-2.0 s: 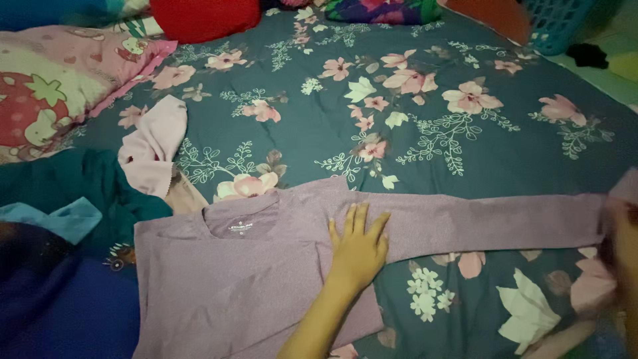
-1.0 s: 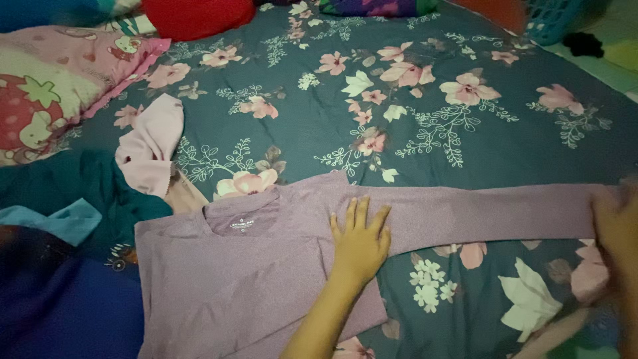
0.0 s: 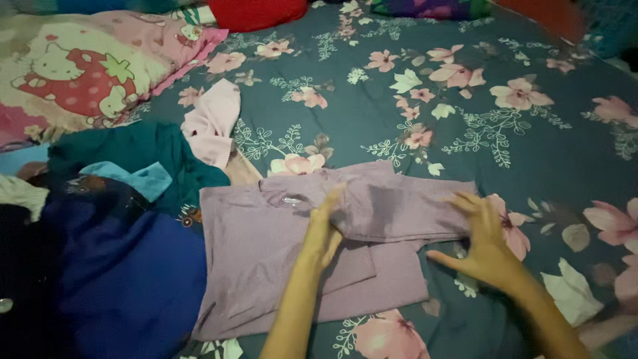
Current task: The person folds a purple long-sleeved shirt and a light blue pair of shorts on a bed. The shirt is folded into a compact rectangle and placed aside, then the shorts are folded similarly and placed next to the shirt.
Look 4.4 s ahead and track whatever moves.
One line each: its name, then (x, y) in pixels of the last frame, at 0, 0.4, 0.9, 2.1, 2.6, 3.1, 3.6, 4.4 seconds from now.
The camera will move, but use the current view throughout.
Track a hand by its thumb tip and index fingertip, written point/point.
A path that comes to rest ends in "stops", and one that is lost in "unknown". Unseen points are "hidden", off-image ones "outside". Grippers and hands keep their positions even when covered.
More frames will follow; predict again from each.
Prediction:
purple long-sleeved shirt: (319, 244) (323, 247) (315, 248) (303, 254) (301, 252) (309, 251) (296, 253) (301, 250)
left hand: (335, 192)/(339, 191) (307, 210)/(286, 198) (264, 223)/(266, 218) (119, 312)/(120, 294) (110, 319)/(106, 302) (123, 313)/(116, 299) (118, 305)/(102, 299) (305, 285)/(297, 257)
right hand: (432, 256)/(448, 202) (453, 237)/(478, 211) (441, 239)/(466, 208) (401, 257)/(398, 222) (396, 261)/(390, 225) (391, 258)/(386, 224) (354, 235)/(355, 206) (361, 261)/(364, 269)

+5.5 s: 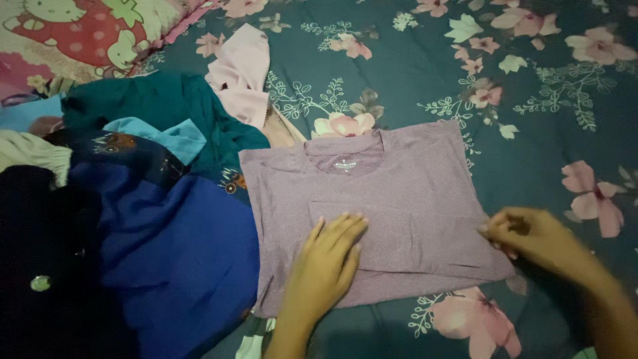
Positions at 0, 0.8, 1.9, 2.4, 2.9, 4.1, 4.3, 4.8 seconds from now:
purple long-sleeved shirt: (369, 217) (366, 219) (374, 217) (368, 213) (375, 220) (386, 245) (390, 249) (385, 245)
left hand: (358, 250)/(363, 223) (349, 245)/(333, 211) (289, 292)/(276, 270) (273, 314)/(266, 285) (274, 311)/(278, 284) (275, 357)/(284, 344) (273, 347)/(279, 338) (265, 201)/(241, 197)
right hand: (479, 229)/(488, 237) (470, 234)/(486, 223) (449, 272)/(439, 229) (504, 274)/(501, 250) (501, 269)/(469, 242) (519, 311)/(487, 271) (516, 314)/(495, 272) (468, 166)/(474, 171)

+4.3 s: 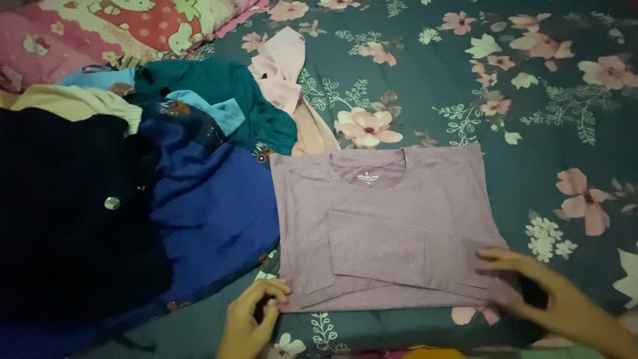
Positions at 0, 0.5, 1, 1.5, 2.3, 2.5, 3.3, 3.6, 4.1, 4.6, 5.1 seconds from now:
purple long-sleeved shirt: (387, 229) (385, 233) (385, 221) (388, 181) (383, 170) (380, 170) (380, 169) (384, 169) (386, 166) (385, 169) (382, 170)
left hand: (275, 300)/(282, 293) (281, 182)/(261, 176) (282, 152)/(285, 155) (279, 127)/(272, 119) (290, 194)/(285, 200) (294, 194)/(287, 202) (298, 199)/(291, 207) (297, 200)/(292, 206) (295, 205)/(292, 203) (300, 188)/(294, 194) (305, 154)/(287, 155)
right hand: (495, 299)/(481, 262) (469, 171)/(476, 177) (474, 154)/(478, 158) (463, 119)/(472, 116) (463, 185)/(469, 182) (472, 188)/(487, 175) (484, 201)/(490, 205) (487, 197)/(501, 208) (488, 198)/(499, 202) (478, 178)/(477, 195) (450, 142)/(470, 131)

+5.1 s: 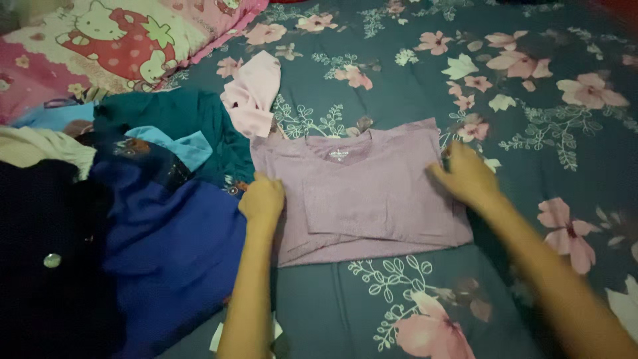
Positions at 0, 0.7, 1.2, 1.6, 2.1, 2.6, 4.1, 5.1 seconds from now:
purple long-sleeved shirt: (359, 195) (350, 195) (356, 208) (370, 238) (371, 255) (365, 214) (356, 210) (357, 210)
left hand: (279, 179)/(261, 180) (265, 248)/(257, 238) (263, 290)/(265, 266) (263, 334)/(268, 317) (252, 342)/(262, 329) (257, 202)/(256, 197) (383, 229)/(368, 194) (305, 220)/(280, 199)
right hand: (427, 165)/(448, 153) (466, 231)/(473, 243) (468, 265)/(466, 235) (515, 295)/(506, 281) (522, 293)/(510, 289) (463, 174)/(459, 178) (460, 171)/(462, 165) (442, 189)/(461, 179)

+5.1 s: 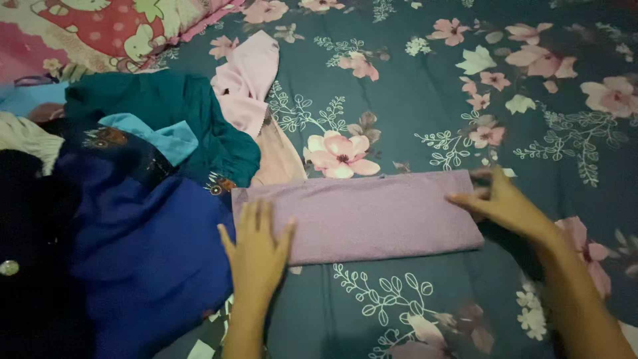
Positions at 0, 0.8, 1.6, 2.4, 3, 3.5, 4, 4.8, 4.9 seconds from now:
purple long-sleeved shirt: (357, 217) (369, 224) (323, 219) (321, 222) (321, 223) (323, 223) (316, 227) (363, 214) (365, 218)
left hand: (298, 226)/(273, 200) (432, 263)/(417, 227) (343, 237)/(344, 210) (343, 245)/(319, 210) (359, 225)/(343, 198) (383, 276)/(336, 202) (253, 266)/(238, 271) (375, 255)/(369, 226) (383, 251)/(375, 221)
right hand: (452, 200)/(473, 190) (474, 221)/(487, 227) (394, 252)/(392, 230) (386, 245)/(375, 228) (361, 262)/(368, 201) (396, 276)/(393, 245) (335, 259)/(328, 226) (375, 258)/(366, 213) (394, 245)/(388, 208)

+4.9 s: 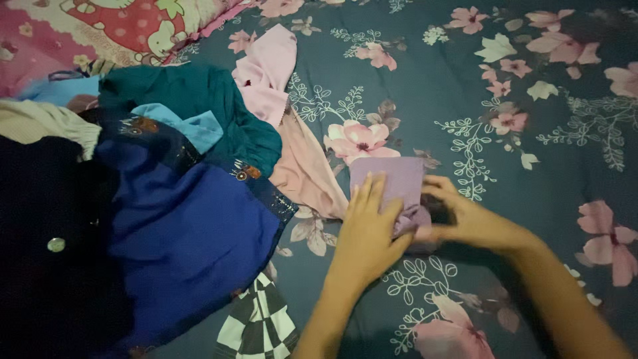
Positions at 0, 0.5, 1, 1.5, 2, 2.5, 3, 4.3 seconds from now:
purple long-sleeved shirt: (389, 201) (390, 204) (385, 205) (385, 206) (384, 206) (346, 208) stops
left hand: (410, 233)/(400, 203) (417, 211)/(410, 200) (413, 230)/(400, 185) (312, 192)/(314, 187) (388, 249)/(381, 201) (305, 237)/(258, 219) (361, 189)/(328, 173) (390, 214)/(376, 185)
right hand: (419, 227)/(410, 193) (411, 190)/(415, 185) (417, 195)/(416, 181) (398, 222)/(392, 200) (410, 234)/(417, 214) (379, 258)/(373, 228) (409, 250)/(398, 217) (396, 208)/(397, 179)

